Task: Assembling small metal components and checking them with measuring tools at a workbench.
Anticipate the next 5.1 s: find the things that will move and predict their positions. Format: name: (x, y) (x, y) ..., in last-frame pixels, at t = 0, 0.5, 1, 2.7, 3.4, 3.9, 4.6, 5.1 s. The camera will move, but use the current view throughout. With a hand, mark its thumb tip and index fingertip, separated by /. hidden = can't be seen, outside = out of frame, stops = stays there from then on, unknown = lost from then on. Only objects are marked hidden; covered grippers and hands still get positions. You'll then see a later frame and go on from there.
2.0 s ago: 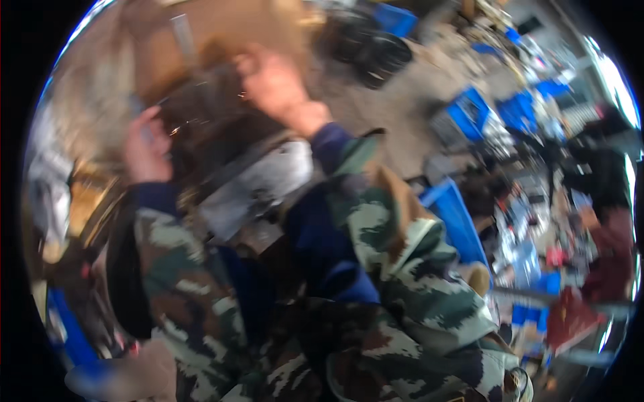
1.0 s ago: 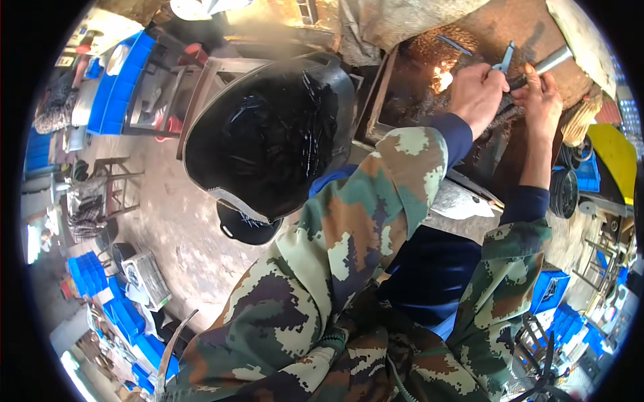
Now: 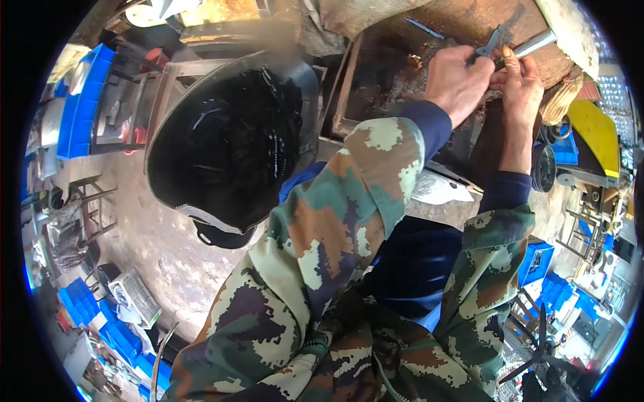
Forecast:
metal grinding jig with lever handle: (499, 62) (459, 86) hidden hidden (524, 263) stops
steel plier half: hidden hidden hidden hidden (523, 175) (531, 191) (512, 215) (516, 230)
left hand: (486, 65)/(486, 77) (449, 44)/(462, 43) (404, 5)/(414, 7) (435, 56)/(443, 58) (419, 90)/(430, 86) (431, 84)/(427, 79) (421, 67)/(410, 61) (445, 80)/(441, 74)
right hand: (506, 51)/(503, 56) (471, 31)/(476, 37) (451, 141)/(466, 124) (513, 129)/(516, 122) (528, 184)/(533, 166) (541, 199)/(542, 182) (516, 218)/(520, 197) (527, 234)/(527, 200)

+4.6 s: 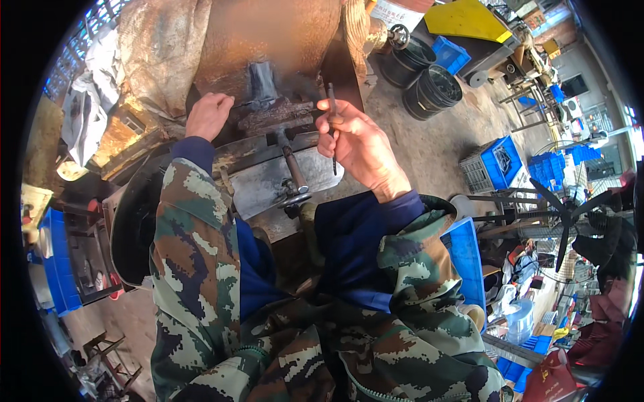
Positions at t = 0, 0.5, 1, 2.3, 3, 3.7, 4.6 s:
metal grinding jig with lever handle: (282, 137) (282, 137) (282, 137) (267, 160) (279, 73) (260, 82) (249, 67)
left hand: (230, 98)/(227, 101) (239, 94)/(239, 92) (318, 108)/(327, 101) (294, 63)/(296, 65) (239, 38)/(254, 48) (244, 40)/(260, 45) (183, 191)/(178, 184)
right hand: (338, 121)/(325, 107) (344, 120)/(314, 102) (336, 122)/(312, 106) (321, 175)/(304, 161) (296, 52)/(301, 47) (291, 13)/(293, 11) (265, 16)/(270, 22)

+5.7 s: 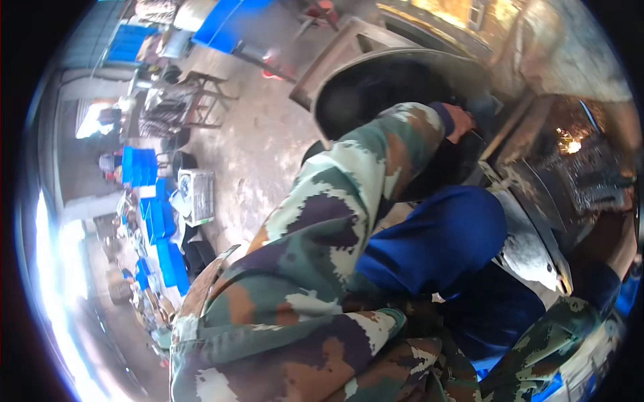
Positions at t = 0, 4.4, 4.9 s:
left hand: (452, 138)/(465, 129) (602, 197)/(597, 193) (608, 209)/(602, 202)

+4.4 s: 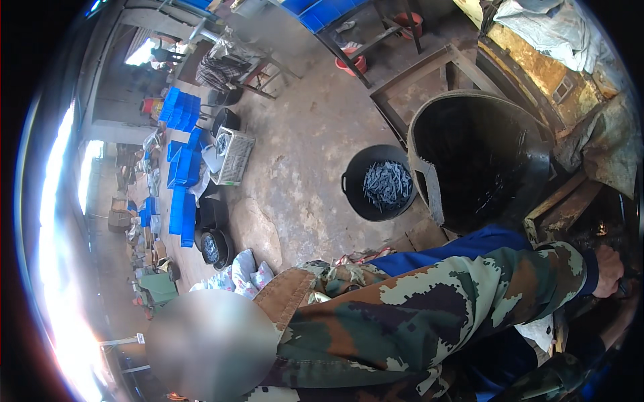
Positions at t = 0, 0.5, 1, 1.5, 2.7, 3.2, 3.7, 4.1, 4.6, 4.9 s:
metal grinding jig with lever handle: hidden hidden (626, 267) (622, 269) (570, 305) stops
steel plier half: hidden hidden hidden hidden hidden (591, 334) (595, 329) (591, 340) (593, 346) (586, 352)
steel plier half: hidden hidden hidden hidden hidden hidden (605, 309) (597, 323) (596, 329) (594, 336)
dark steel plier halves: hidden hidden (627, 230) (634, 233) (602, 247) (612, 250) (607, 251) (603, 251) (599, 259) (599, 255)
left hand: (611, 285)/(608, 280) (613, 296)/(611, 289) (626, 260)/(622, 252) (631, 244)/(622, 242) (596, 251)/(594, 241) (610, 261)/(606, 255) (610, 299)/(601, 299) (601, 247)/(595, 249) (593, 254)/(594, 254) (593, 251)/(595, 253)

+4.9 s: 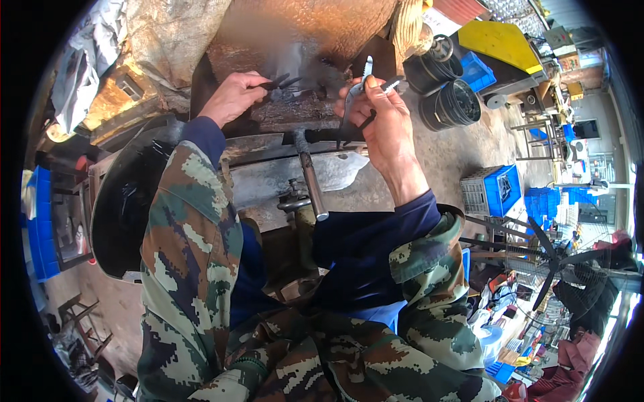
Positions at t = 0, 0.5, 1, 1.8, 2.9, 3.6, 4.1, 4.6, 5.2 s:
metal grinding jig with lever handle: (300, 139) (300, 139) (315, 135) (311, 72) (325, 30) (295, 44) (300, 49) (303, 51) (306, 51)
steel plier half: (372, 109) (373, 122) hidden hidden hidden hidden hidden hidden hidden
steel plier half: (353, 95) (369, 109) hidden hidden hidden hidden hidden hidden hidden
dark steel plier halves: (276, 83) (265, 74) (254, 65) hidden hidden hidden hidden hidden hidden
left hand: (266, 92)/(273, 88) (269, 77)/(270, 73) (254, 70)/(254, 79) (272, 42)/(276, 49) (302, 41)/(302, 53) (164, 83)/(168, 79) (187, 168)/(178, 166) (191, 172)/(183, 169) (193, 167)/(192, 162)
right hand: (374, 80)/(360, 84) (379, 88)/(367, 91) (340, 182)/(324, 164) (319, 34)/(327, 35) outside outside outside outside outside

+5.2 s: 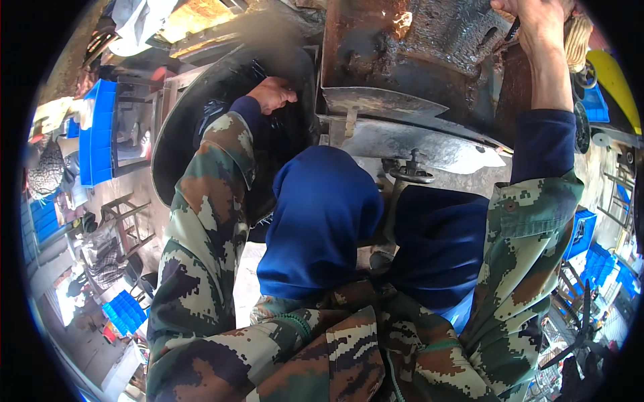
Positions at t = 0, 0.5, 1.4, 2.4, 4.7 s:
bunch of dark steel plier halves: hidden hidden (279, 126) (226, 124) hidden
left hand: (297, 97)/(296, 92) (305, 98)/(293, 99) (284, 110)/(286, 108) (210, 130)/(211, 132) unknown

